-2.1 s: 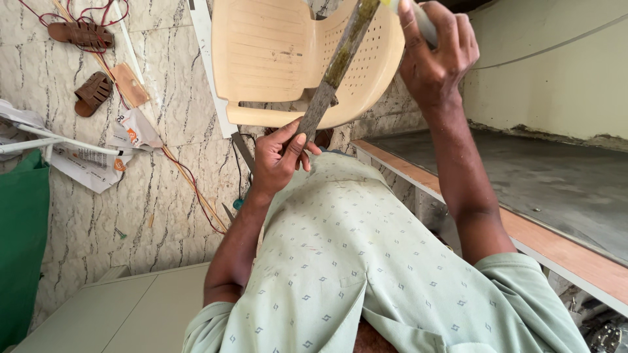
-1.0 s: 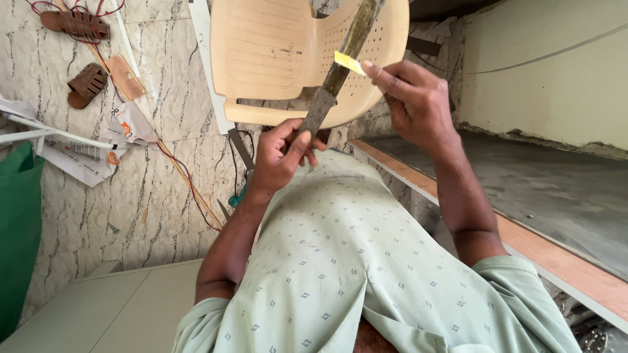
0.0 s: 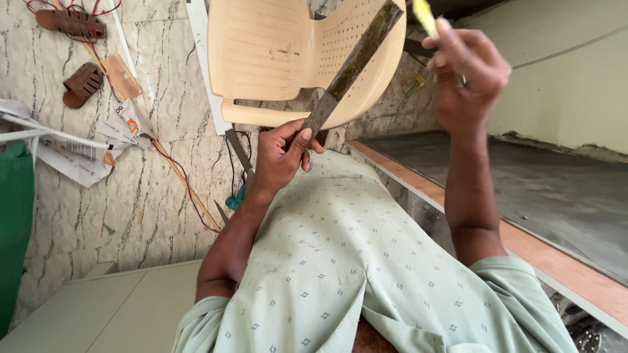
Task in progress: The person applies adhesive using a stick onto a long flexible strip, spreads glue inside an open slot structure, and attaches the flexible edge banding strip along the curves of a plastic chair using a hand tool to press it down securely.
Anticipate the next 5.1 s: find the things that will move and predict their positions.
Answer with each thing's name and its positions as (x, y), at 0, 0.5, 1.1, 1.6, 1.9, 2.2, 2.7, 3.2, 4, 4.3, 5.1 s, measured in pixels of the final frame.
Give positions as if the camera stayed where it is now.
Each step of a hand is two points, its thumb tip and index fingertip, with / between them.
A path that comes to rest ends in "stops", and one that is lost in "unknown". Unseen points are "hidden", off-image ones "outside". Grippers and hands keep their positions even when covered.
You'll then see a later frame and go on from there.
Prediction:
long grey edge banding strip: (326, 103) (328, 101) (329, 102) (330, 101) (329, 100) (327, 100) (331, 106) (332, 107) (332, 102) (325, 100) (327, 75)
flat glue spreader stick: (430, 25) (430, 21) (363, 78) (394, 33) (350, 81) (367, 78) (437, 26) (393, 30) (337, 97) (341, 91) (327, 95)
left hand: (310, 130)/(317, 116) (310, 129)/(319, 115) (313, 127)/(319, 108) (313, 126)/(319, 108) (314, 126)/(321, 108) (314, 124)/(320, 106) (314, 131)/(320, 114) (318, 129)/(326, 112) (324, 118)/(329, 115) (322, 113)/(329, 110) (320, 93)/(321, 99)
right hand: (441, 47)/(439, 32) (441, 41)/(439, 25) (393, 84)/(374, 75) (419, 55)/(401, 43) (379, 96)/(360, 83) (394, 87)/(376, 77) (430, 19)/(421, 8) (415, 47)/(402, 33) (366, 101)/(343, 93) (367, 103)/(347, 91) (338, 107)/(331, 90)

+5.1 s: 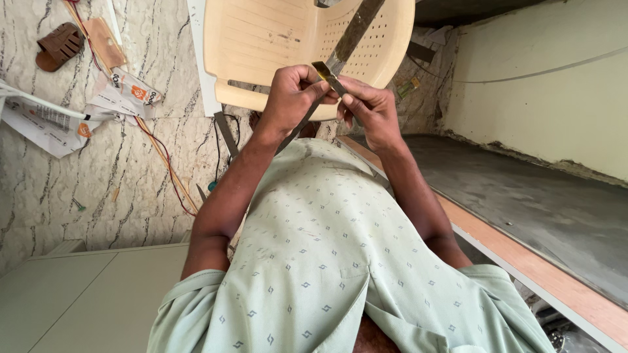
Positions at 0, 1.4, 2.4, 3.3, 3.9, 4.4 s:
long grey edge banding strip: (336, 63) (319, 78) (336, 80) (320, 80) (318, 83) (324, 81)
flat glue spreader stick: (335, 83) (355, 67) (346, 58) (316, 84) (327, 63) (339, 48)
left hand: (327, 81)/(327, 87) (311, 96)/(317, 106) (323, 101)/(330, 105) (308, 110)/(318, 108) (311, 103)/(320, 102) (318, 95)/(327, 95)
right hand: (345, 97)/(339, 79) (372, 80)/(361, 68) (370, 69)/(356, 57) (343, 92)/(329, 83) (349, 76)/(336, 67) (362, 59)/(350, 48)

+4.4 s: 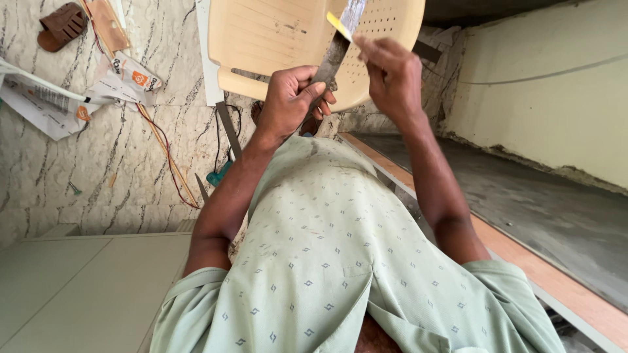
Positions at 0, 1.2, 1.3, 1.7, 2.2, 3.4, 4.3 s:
flat glue spreader stick: (346, 34) (324, 74) (340, 54) (337, 52) (351, 32) (333, 71) (333, 68)
right hand: (369, 47)/(358, 35) (347, 87)/(335, 78) (363, 67)/(351, 59) (357, 67)/(346, 57) (367, 52)/(362, 35) (356, 88)/(345, 75) (357, 88)/(346, 75)

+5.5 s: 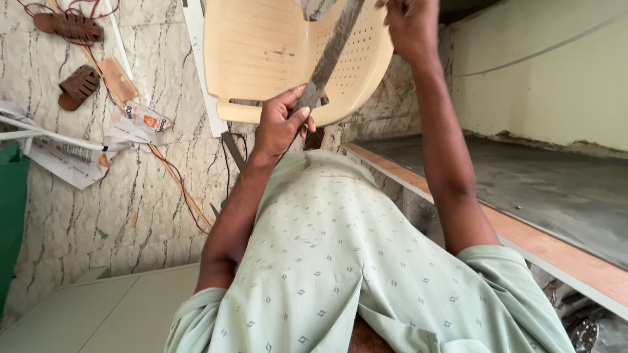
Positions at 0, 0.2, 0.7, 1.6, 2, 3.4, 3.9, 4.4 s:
long grey edge banding strip: (314, 88) (313, 95) (316, 91) (310, 76) (301, 62) (278, 77) (292, 85) (297, 93)
flat glue spreader stick: (351, 25) (357, 15) (336, 64) (319, 73) (302, 68) (339, 22) (345, 5) outside
left hand: (308, 110)/(314, 84) (308, 114)/(313, 87) (313, 112)/(318, 84) (307, 88)/(307, 86) (297, 77)/(294, 80) (272, 107)/(273, 89) (277, 123)/(277, 102) (279, 127)/(281, 105)
right hand: outside (370, 22)/(360, 17) (356, 78)/(345, 68) (333, 84)/(324, 73) (313, 80)/(304, 68) (359, 42)/(344, 34) outside outside

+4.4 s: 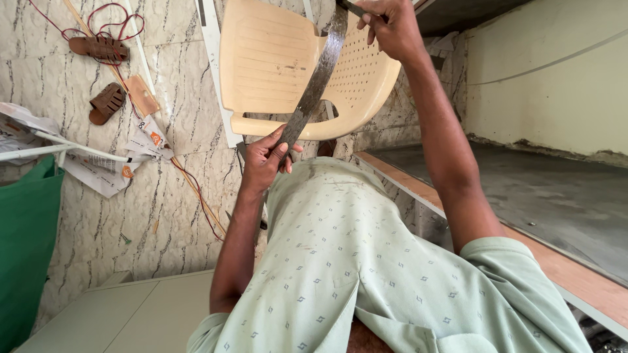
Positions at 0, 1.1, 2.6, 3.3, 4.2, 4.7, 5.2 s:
long grey edge banding strip: (304, 110) (290, 95) (273, 95) (254, 94) (262, 101) (275, 96) (272, 100)
flat glue spreader stick: (356, 10) (349, 73) (346, 122) (437, 296) (433, 273) hidden hidden
open tin of adhesive: hidden hidden (437, 263) (437, 263) (438, 266) (450, 264) (463, 262)
left hand: (287, 144)/(289, 122) (286, 112)/(294, 108) (268, 110)/(274, 122) (248, 106)/(253, 117) (259, 111)/(263, 120) (270, 111)/(272, 121) (265, 117)/(268, 125)
right hand: (368, 12)/(357, 10) (351, 75)/(342, 77) (350, 127)/(344, 126) (438, 308)/(440, 303) (446, 271)/(445, 272) unknown

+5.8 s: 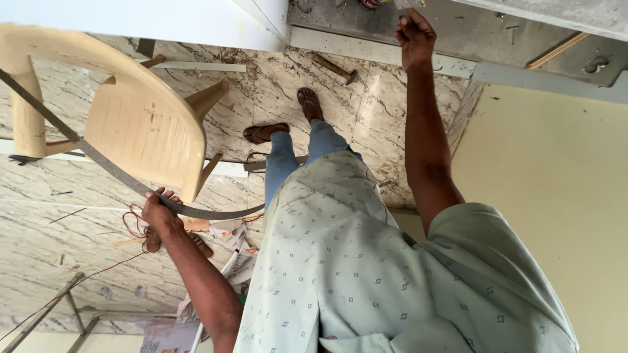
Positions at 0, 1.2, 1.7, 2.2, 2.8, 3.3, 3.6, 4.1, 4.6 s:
long grey edge banding strip: (132, 183) (139, 182) (138, 183) (142, 184) (144, 183) (144, 180) (143, 178) (149, 181) (155, 191)
flat glue spreader stick: (404, 12) (407, 10) (404, 18) (411, 9) (402, 12) (403, 32) (401, 34) (344, 86) (129, 145)
left hand: (147, 193)/(162, 188) (156, 193)/(172, 188) (154, 193)/(169, 188) (158, 193)/(172, 188) (158, 191)/(173, 186) (157, 188)/(172, 184) (160, 188)/(174, 184) (162, 185)/(173, 180) (158, 196)/(171, 191)
right hand: (404, 15)/(408, 5) (403, 9)/(397, 7) (408, 7)/(392, 6) (414, 11)/outside (408, 10)/outside (409, 23)/(393, 17) (413, 21)/(405, 21) (358, 93)/(350, 93) (143, 145)/(130, 144)

